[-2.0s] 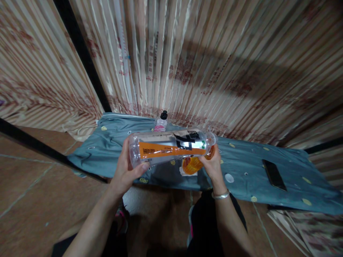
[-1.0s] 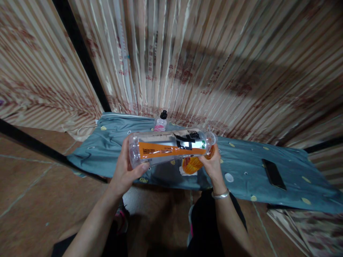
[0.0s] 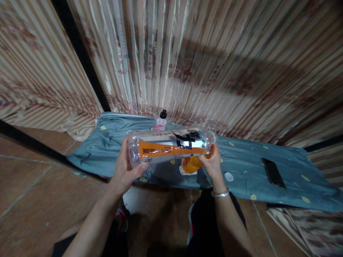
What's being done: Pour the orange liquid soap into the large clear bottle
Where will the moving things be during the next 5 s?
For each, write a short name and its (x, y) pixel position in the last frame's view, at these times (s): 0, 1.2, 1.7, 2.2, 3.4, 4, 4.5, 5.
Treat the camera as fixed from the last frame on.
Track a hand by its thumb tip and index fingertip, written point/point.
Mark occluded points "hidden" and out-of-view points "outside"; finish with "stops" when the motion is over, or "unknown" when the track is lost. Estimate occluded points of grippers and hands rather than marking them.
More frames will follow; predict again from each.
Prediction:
left hand: (150, 163)/(139, 134) (147, 160)/(140, 134) (146, 158)/(141, 136) (147, 158)/(141, 135) (144, 156)/(139, 135) stops

